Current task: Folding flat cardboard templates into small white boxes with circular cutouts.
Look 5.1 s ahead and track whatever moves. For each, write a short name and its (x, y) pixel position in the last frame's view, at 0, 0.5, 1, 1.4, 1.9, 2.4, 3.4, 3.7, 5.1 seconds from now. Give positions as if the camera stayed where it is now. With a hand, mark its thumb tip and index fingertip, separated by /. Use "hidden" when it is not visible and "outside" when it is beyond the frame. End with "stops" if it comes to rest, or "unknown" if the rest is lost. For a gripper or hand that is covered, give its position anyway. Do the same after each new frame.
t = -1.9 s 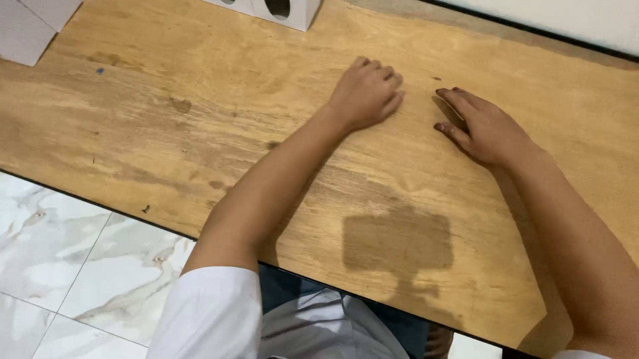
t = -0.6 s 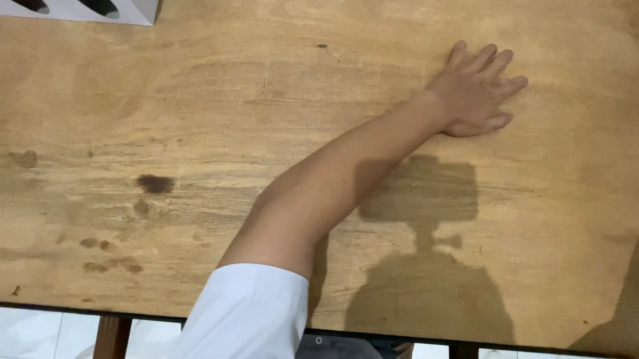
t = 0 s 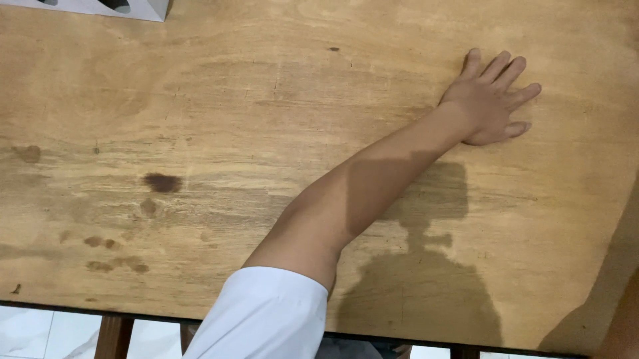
white cardboard box template with oval cutout: hidden outside outside outside (358, 51) (282, 82) (275, 106) (248, 92) (247, 92)
left hand: (530, 124)/(541, 85) (538, 128)/(547, 88) (539, 128)/(539, 88) (538, 41)/(513, 5) (273, 47)/outside (207, 64)/(210, 18) (245, 85)/(214, 51) (199, 66)/(177, 36) (198, 86)/(168, 55)

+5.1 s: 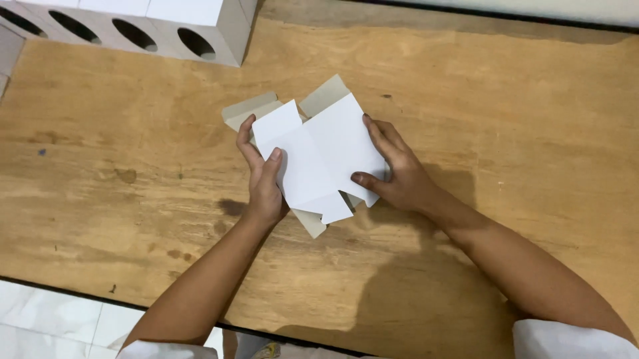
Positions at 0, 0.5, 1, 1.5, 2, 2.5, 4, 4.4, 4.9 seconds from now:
white cardboard box template with oval cutout: (315, 155) (327, 140) (330, 139) (332, 139) (339, 141) (343, 152) (355, 211) (344, 214) (357, 216)
left hand: (274, 148)/(249, 118) (289, 138)/(271, 92) (298, 145)/(271, 96) (301, 143)/(267, 92) (301, 153)/(277, 99) (329, 186)/(320, 143) (319, 226)/(352, 228) (346, 302)/(350, 242) (334, 280)/(360, 247)
right hand: (355, 177)/(365, 117) (374, 157)/(370, 113) (386, 159)/(374, 116) (364, 179)/(367, 113) (365, 167)/(366, 123) (372, 183)/(373, 147) (375, 296)/(364, 255) (372, 274)/(370, 246) (371, 272)/(367, 252)

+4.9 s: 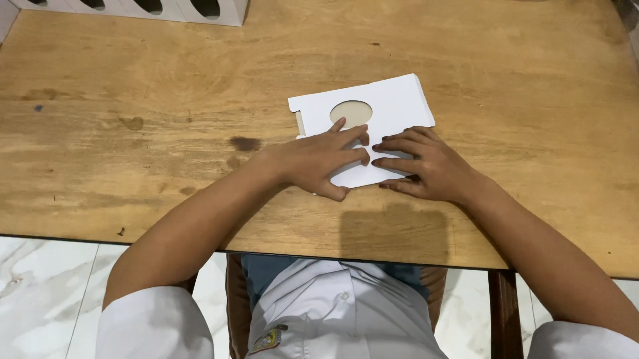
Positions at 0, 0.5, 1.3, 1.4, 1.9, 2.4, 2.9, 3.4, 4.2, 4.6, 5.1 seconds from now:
white cardboard box template with oval cutout: (363, 130) (373, 118) (374, 109) (376, 111) (375, 110) (374, 111) (373, 108) (371, 107) (399, 101) (421, 91) (403, 109)
left hand: (348, 193)/(368, 162) (347, 173)/(367, 149) (365, 174)/(365, 129) (364, 176)/(366, 131) (364, 180)/(364, 134) (364, 173)/(363, 134) (363, 162)/(361, 128) (360, 157)/(356, 126) (354, 144)/(343, 135) (370, 159)/(360, 120) (343, 164)/(373, 145)
right hand: (381, 185)/(375, 165) (382, 169)/(379, 153) (383, 170)/(380, 131) (382, 173)/(378, 132) (380, 178)/(375, 133) (383, 171)/(379, 135) (383, 162)/(380, 130) (381, 156)/(378, 134) (384, 144)/(399, 111) (411, 126)/(423, 101) (416, 145)/(420, 122)

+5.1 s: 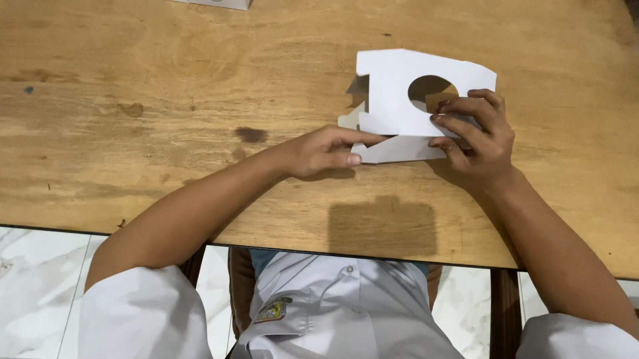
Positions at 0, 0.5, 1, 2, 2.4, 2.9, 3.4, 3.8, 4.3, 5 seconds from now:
white cardboard box template with oval cutout: (419, 105) (414, 101) (419, 99) (381, 118) (377, 117) (377, 115) (375, 113) (373, 112) (374, 114) (392, 129)
left hand: (356, 160)/(385, 141) (374, 166)/(390, 110) (369, 170)/(387, 132) (380, 160)/(403, 148) (379, 157)/(393, 155) (379, 157)/(390, 159) (375, 158)/(367, 165) (373, 156)/(384, 154) (373, 154)/(386, 152) (375, 214)/(402, 161)
right hand: (429, 143)/(434, 119) (436, 134)/(444, 121) (445, 134)/(447, 112) (403, 151)/(400, 150) (392, 147)/(392, 148) (381, 146)/(383, 148) (428, 124)/(427, 132) (421, 123)/(421, 132) (416, 126)/(414, 137) (432, 124)/(450, 83)

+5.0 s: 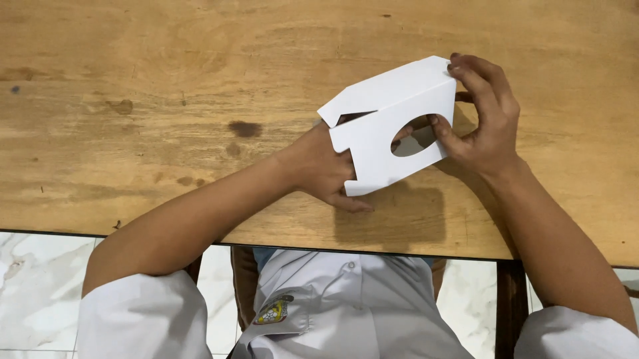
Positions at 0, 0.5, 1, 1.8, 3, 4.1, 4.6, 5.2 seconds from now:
white cardboard box template with oval cutout: (391, 120) (400, 89) (390, 101) (390, 97) (394, 105) (383, 108) (373, 105) (371, 108)
left hand: (375, 209)/(402, 152) (371, 141)/(386, 118) (374, 154)/(394, 149) (376, 152)/(396, 150) (382, 153)/(398, 154) (367, 161)/(376, 154) (361, 161)/(377, 142) (368, 166)/(373, 152)
right hand: (434, 112)/(453, 68) (422, 128)/(458, 100) (450, 99)/(439, 114) (413, 118)/(413, 124) (414, 139)/(416, 116) (428, 134)/(436, 113) (433, 112)/(429, 118) (433, 111)/(432, 126)

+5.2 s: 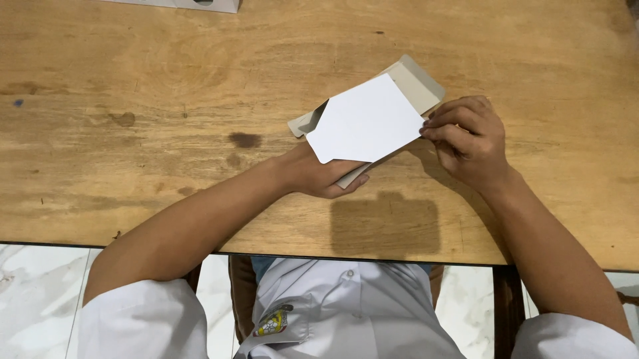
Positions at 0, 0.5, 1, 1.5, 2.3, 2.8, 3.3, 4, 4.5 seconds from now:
white cardboard box template with oval cutout: (367, 120) (366, 117) (366, 116) (371, 113) (390, 121) (393, 127) (394, 124) (388, 124) (388, 126)
left hand: (365, 175)/(370, 162) (363, 170)/(371, 158) (363, 168)/(375, 153) (341, 128)/(363, 120) (361, 170)/(357, 175) (370, 184)/(356, 182) (374, 181)/(355, 184) stops
right hand: (426, 122)/(426, 136) (395, 139)/(397, 148) (385, 145)/(383, 155) (389, 147)/(384, 153) (433, 128)/(435, 132) (428, 140)/(434, 137) (421, 133)/(429, 138) (411, 139)/(419, 142) (401, 146)/(410, 149)

